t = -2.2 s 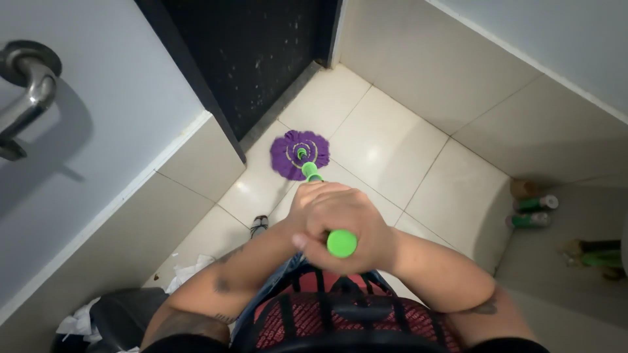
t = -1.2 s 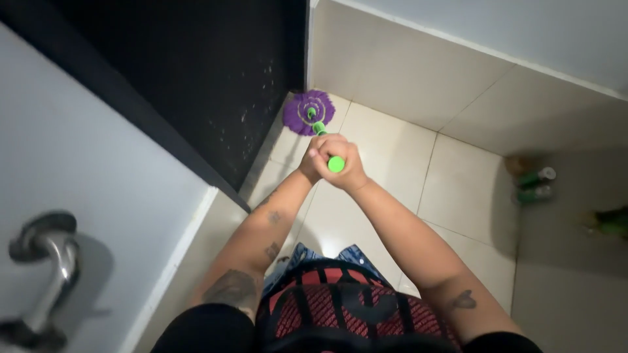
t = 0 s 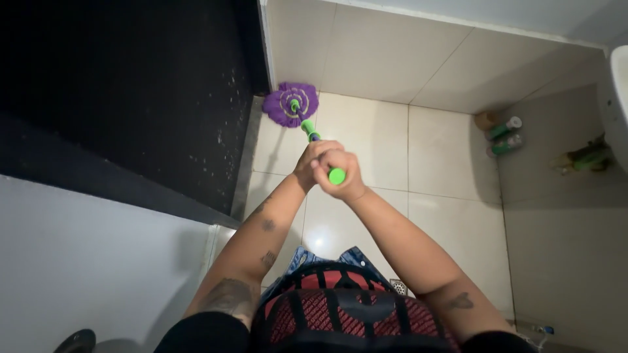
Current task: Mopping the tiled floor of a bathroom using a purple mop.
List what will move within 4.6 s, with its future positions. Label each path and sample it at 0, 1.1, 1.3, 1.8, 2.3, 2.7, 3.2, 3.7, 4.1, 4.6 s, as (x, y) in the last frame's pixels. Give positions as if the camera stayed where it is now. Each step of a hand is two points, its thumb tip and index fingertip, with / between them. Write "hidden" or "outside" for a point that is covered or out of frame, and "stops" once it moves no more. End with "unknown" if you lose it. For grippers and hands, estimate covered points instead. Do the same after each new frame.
purple mop with green handle: (294, 105) (328, 136) (332, 117) (365, 133) (402, 148) (409, 140) (412, 136) (405, 139) (398, 173) (372, 169)
left hand: (342, 159)/(340, 155) (374, 178)/(372, 169) (368, 171)/(366, 165) (397, 196)/(399, 187) (418, 213)/(419, 204) (425, 195)/(420, 187) (412, 189)/(408, 187) (427, 210)/(429, 199) (448, 213)/(446, 204) (434, 201)/(429, 193)
right hand: (315, 162)/(328, 172) (346, 171)/(360, 183) (337, 168)/(351, 176) (373, 187)/(384, 199) (397, 209)/(415, 227) (399, 183)/(415, 193) (397, 188)/(409, 197) (409, 208)/(418, 218) (417, 218)/(437, 220) (409, 199)/(424, 212)

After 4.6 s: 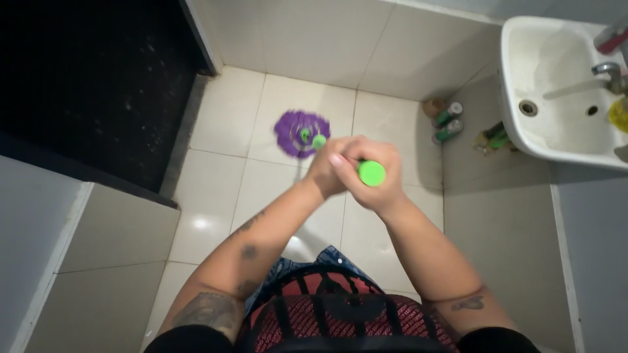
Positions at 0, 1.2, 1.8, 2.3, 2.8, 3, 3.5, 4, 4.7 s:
purple mop with green handle: (304, 134) (267, 119) (262, 100) (243, 108) (235, 130) (233, 92) (243, 138) (219, 118) (215, 143)
left hand: (369, 163)/(364, 156) (327, 133)/(323, 127) (317, 137)/(309, 136) (308, 152)/(298, 149) (315, 120)/(307, 110) (293, 118)/(285, 116) (323, 106)/(319, 90) (302, 82)/(302, 69) (298, 79)/(289, 69)
right hand: (336, 159)/(351, 170) (297, 135)/(308, 139) (289, 144)/(303, 150) (284, 159)/(291, 164) (274, 130)/(290, 124) (260, 130)/(277, 134) (281, 100)/(300, 94) (255, 83)/(280, 77) (245, 40)/(273, 56)

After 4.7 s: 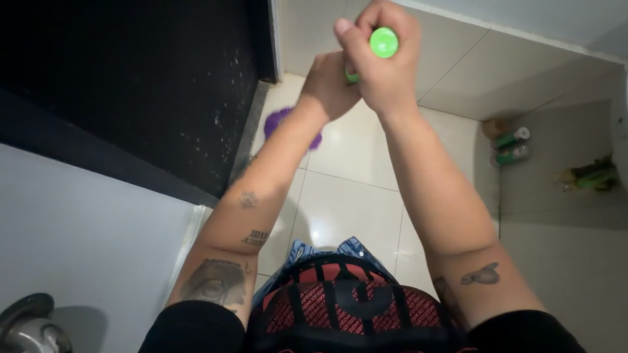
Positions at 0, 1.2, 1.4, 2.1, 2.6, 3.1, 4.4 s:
purple mop with green handle: (280, 124) (285, 108) (270, 144) (284, 147) (282, 145) (274, 95) (278, 67)
left hand: (366, 78)/(358, 68) (337, 125)/(333, 120) (351, 116)/(348, 107) (342, 146)/(337, 142) (337, 154)/(331, 150) (323, 137)/(324, 122) (331, 106)/(329, 105)
right hand: (337, 30)/(357, 49) (310, 119)/(321, 128) (316, 95)/(335, 111) (309, 146)/(328, 155) (299, 155)/(321, 161) (300, 146)/(313, 149) (301, 95)/(314, 108)

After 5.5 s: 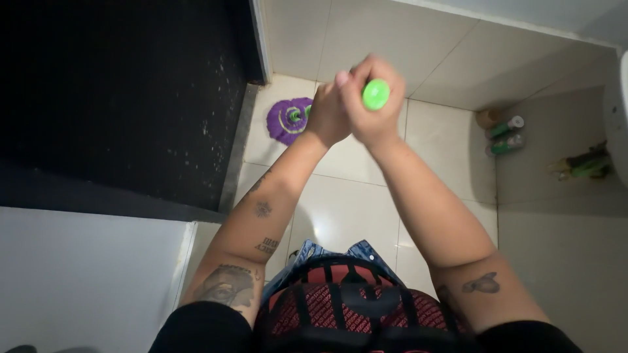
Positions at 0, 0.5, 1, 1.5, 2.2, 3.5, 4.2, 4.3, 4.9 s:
purple mop with green handle: (293, 117) (286, 139) (284, 110) (287, 95) (287, 97) (309, 109) (331, 116) (333, 137) (364, 125)
left hand: (363, 98)/(361, 90) (372, 101)/(367, 96) (350, 116)/(345, 110) (333, 139)/(335, 137) (339, 122)/(340, 123) (360, 163)/(359, 154) (372, 167)/(371, 162) (384, 169)/(380, 164) (401, 171)/(396, 165)
right hand: (341, 76)/(357, 92) (345, 70)/(364, 90) (322, 111)/(332, 119) (312, 142)/(323, 149) (316, 126)/(326, 130) (335, 163)/(344, 169) (346, 161)/(356, 170) (355, 158)/(370, 172) (368, 158)/(379, 166)

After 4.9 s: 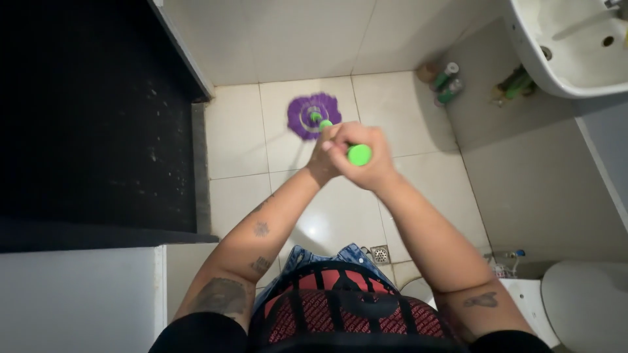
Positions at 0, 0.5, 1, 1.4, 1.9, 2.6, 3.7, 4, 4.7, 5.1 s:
purple mop with green handle: (315, 117) (335, 99) (358, 89) (354, 113) (364, 117) (384, 126) (453, 88) (469, 115) (442, 102) (397, 116)
left hand: (365, 149)/(359, 145) (371, 140)/(371, 138) (371, 132)/(375, 129) (395, 103)/(401, 99) (415, 97)/(416, 96) (446, 114)/(436, 113) (461, 132)/(463, 126) (546, 117)/(547, 103) (498, 125)/(504, 107) (472, 105)/(465, 97)
right hand: (328, 148)/(341, 152) (350, 144)/(356, 149) (350, 133)/(363, 141) (374, 99)/(386, 109) (386, 93)/(403, 104) (424, 100)/(443, 112) (456, 123)/(464, 128) (563, 89)/(573, 95) (508, 97)/(510, 106) (462, 82)/(475, 88)

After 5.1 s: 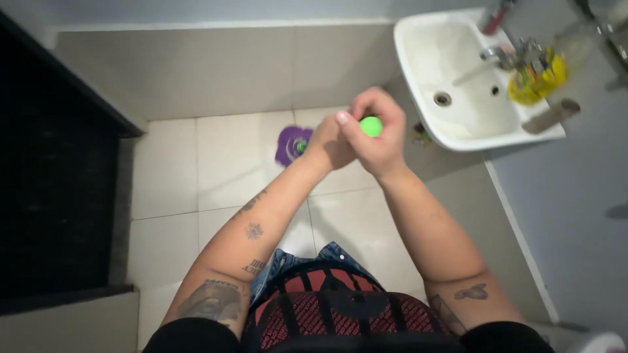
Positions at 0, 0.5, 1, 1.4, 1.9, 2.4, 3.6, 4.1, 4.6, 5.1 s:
purple mop with green handle: (297, 147) (277, 106) (246, 119) (234, 158) (203, 168) (197, 137) (170, 141) (143, 144) (130, 175) (127, 203)
left hand: (369, 136)/(364, 128) (319, 126)/(322, 123) (302, 156)/(300, 153) (295, 137)/(293, 133) (275, 126)/(272, 117) (246, 144)/(242, 136) (235, 156)/(232, 147) (222, 165)/(216, 162) (195, 126)/(193, 119) (202, 147)/(200, 139)
right hand: (338, 118)/(351, 124) (291, 124)/(288, 118) (278, 156)/(273, 151) (257, 126)/(253, 123) (230, 115)/(223, 113) (213, 150)/(208, 145) (205, 166)/(202, 162) (193, 174)/(188, 171) (146, 129)/(160, 125) (151, 142)/(166, 147)

